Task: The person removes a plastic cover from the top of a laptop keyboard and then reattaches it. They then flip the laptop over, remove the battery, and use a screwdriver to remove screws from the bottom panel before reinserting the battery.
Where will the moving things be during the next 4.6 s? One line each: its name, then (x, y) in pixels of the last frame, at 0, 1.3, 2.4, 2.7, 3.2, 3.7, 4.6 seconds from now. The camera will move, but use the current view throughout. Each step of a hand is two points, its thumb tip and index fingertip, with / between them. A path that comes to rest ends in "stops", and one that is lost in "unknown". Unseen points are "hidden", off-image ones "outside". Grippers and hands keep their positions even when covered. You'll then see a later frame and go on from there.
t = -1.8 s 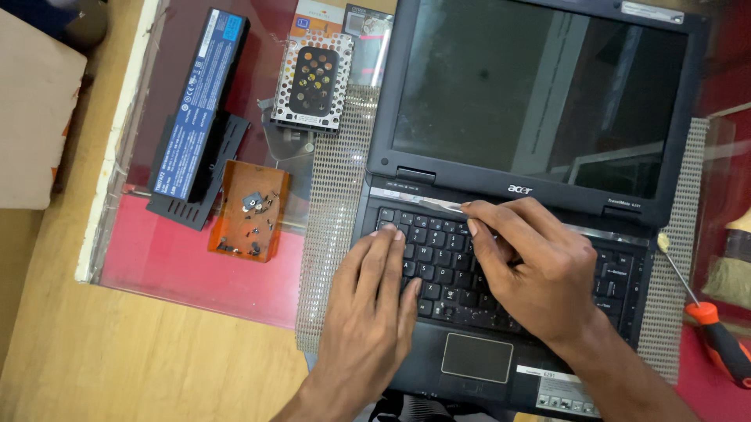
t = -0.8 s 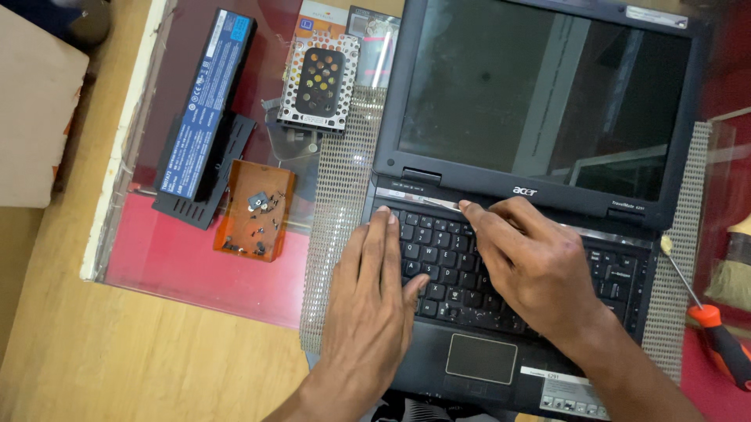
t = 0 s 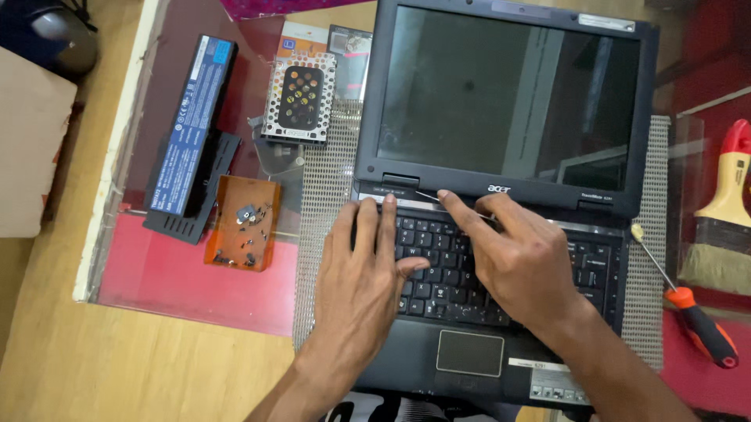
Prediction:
black Acer laptop: (498, 209) (496, 219) (493, 213) (495, 216) (488, 222) (490, 209) (495, 317)
flat metal pry tool: (439, 199) (421, 164) (663, 154) (658, 158) outside (598, 153) outside
left hand: (433, 268)/(388, 202) (429, 266)/(389, 205) (425, 260)/(399, 204) (428, 267)/(404, 205) (465, 298)/(430, 214) (470, 294)/(431, 215) (342, 341)/(343, 263)
right hand: (486, 221)/(447, 197) (421, 191)/(460, 185) (588, 218)/(609, 177) (593, 223)/(606, 186) (601, 20)/outside outside outside

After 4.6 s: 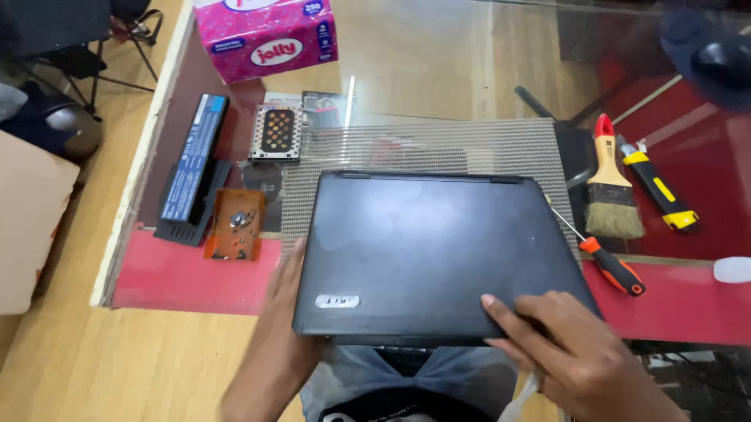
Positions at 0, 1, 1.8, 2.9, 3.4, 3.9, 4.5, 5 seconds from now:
black Acer laptop: (434, 256) (428, 263) (457, 284) (503, 273) (501, 274) (458, 295) (438, 321) (439, 321)
flat metal pry tool: (520, 399) (573, 255) hidden (566, 249) stops
left hand: (324, 308)/(319, 242) (355, 180)/(337, 174) (315, 172)/(301, 190) (375, 309)/(347, 246) (368, 304)/(337, 244) (352, 336)/(334, 277) (329, 412)/(331, 317) (321, 403)/(332, 318)
right hand: (494, 350)/(492, 305) (571, 285)/(578, 264) (627, 238)/(593, 251) (650, 306)/(647, 277) (460, 300)/(481, 260) (404, 312)/(429, 271) (351, 352)/(374, 295) (368, 342)/(377, 291)

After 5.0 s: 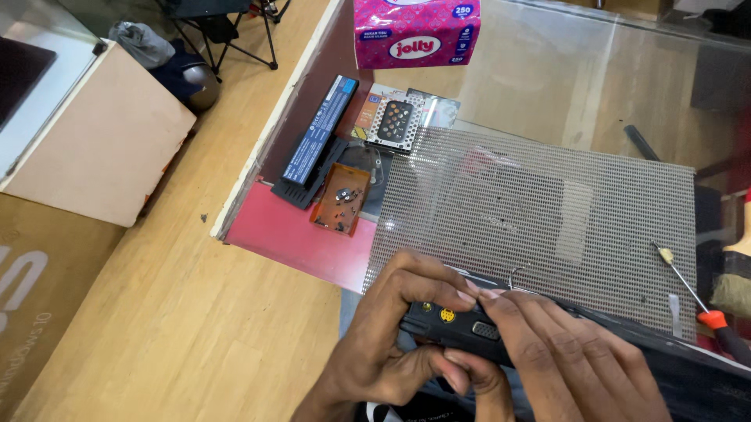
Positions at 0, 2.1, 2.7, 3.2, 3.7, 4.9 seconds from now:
black Acer laptop: (575, 346) (554, 307) (476, 276) (483, 283) (475, 252) (549, 283)
left hand: (457, 384)/(462, 310) (315, 256)/(352, 231) (350, 226)/(366, 215) (346, 260)/(351, 244) unknown
right hand: (475, 343)/(493, 297) outside outside/(678, 335) (733, 392)/(671, 320) (682, 355)/(646, 334) (725, 382)/(734, 323)

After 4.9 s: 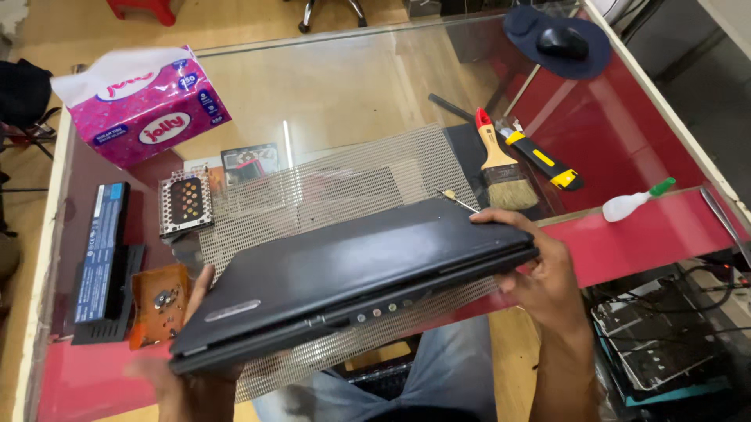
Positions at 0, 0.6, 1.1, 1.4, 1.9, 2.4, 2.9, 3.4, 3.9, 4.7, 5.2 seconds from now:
black Acer laptop: (358, 275) (367, 250) (369, 251) (347, 263) (344, 272) (337, 254) (350, 257) (455, 351) (389, 300) (360, 271) (356, 272)
left hand: (159, 341)/(213, 274) (184, 339)/(194, 274) (187, 360)/(199, 289) (199, 362)/(194, 290) (198, 332)/(196, 293) (213, 285)/(208, 263) (193, 268)/(198, 298) (324, 348)/(311, 387) (254, 279)/(257, 313) (252, 233)/(242, 274) (248, 239)/(233, 276)
right hand: (486, 278)/(478, 230) (494, 245)/(490, 197) (503, 252)/(499, 208) (483, 268)/(491, 206) (520, 253)/(540, 226) (493, 236)/(470, 191) (482, 199)/(477, 162) (535, 288)/(538, 268) (453, 223)/(462, 197) (421, 197)/(447, 194) (439, 227)/(456, 216)

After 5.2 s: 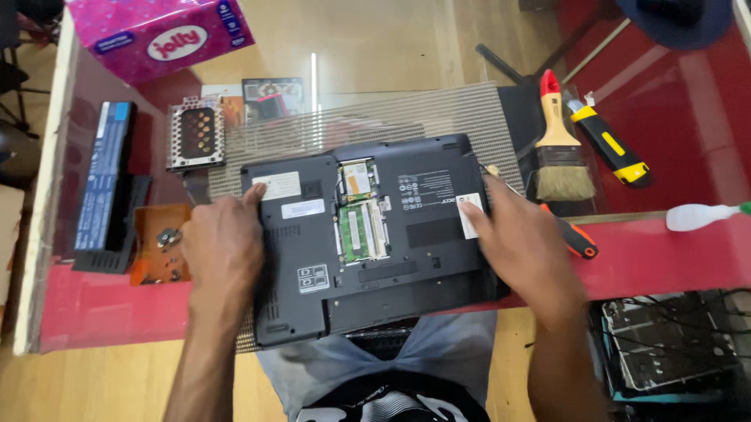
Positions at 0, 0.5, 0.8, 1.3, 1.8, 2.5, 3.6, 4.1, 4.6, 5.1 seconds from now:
orange and black screwdriver: (554, 219) (539, 209) (603, 219) (578, 192) (551, 203) (540, 208) (504, 302) (500, 300) (500, 302) (566, 298)
small screw: hidden hidden hidden hidden hidden hidden (373, 306) (376, 311) (385, 311) (440, 291)
left hand: (259, 189)/(240, 225) (231, 247)/(236, 246) (115, 326)/(145, 334) (151, 273)/(147, 268) (165, 264)/(160, 266) (159, 277)/(176, 283) (365, 317)/(370, 307) (363, 320)/(375, 318) (376, 316)/(381, 312) (374, 307)/(373, 277)
right hand: (474, 208)/(495, 197) (546, 237)/(556, 214) (612, 238)/(586, 247) (580, 199)/(556, 210) (553, 221)/(564, 225) (543, 227)/(554, 235) (522, 317)/(538, 303) (523, 302)/(532, 293) (532, 301)/(539, 301) (609, 314)/(652, 301)

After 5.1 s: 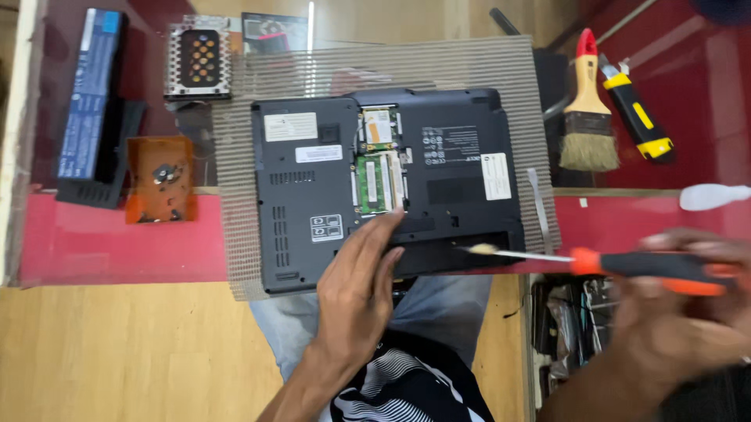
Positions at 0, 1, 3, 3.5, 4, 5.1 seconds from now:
orange and black screwdriver: (589, 261) (631, 250) (596, 253) (595, 252) (594, 252) (579, 242)
left hand: (398, 255)/(401, 224) (413, 257)/(415, 233) (561, 270)/(572, 269) (547, 252)/(565, 252) (564, 271)/(575, 262) (106, 62)/(70, 71)
right hand: (641, 277)/(683, 267) (676, 245)/(733, 246) (706, 246)/(692, 243) unknown

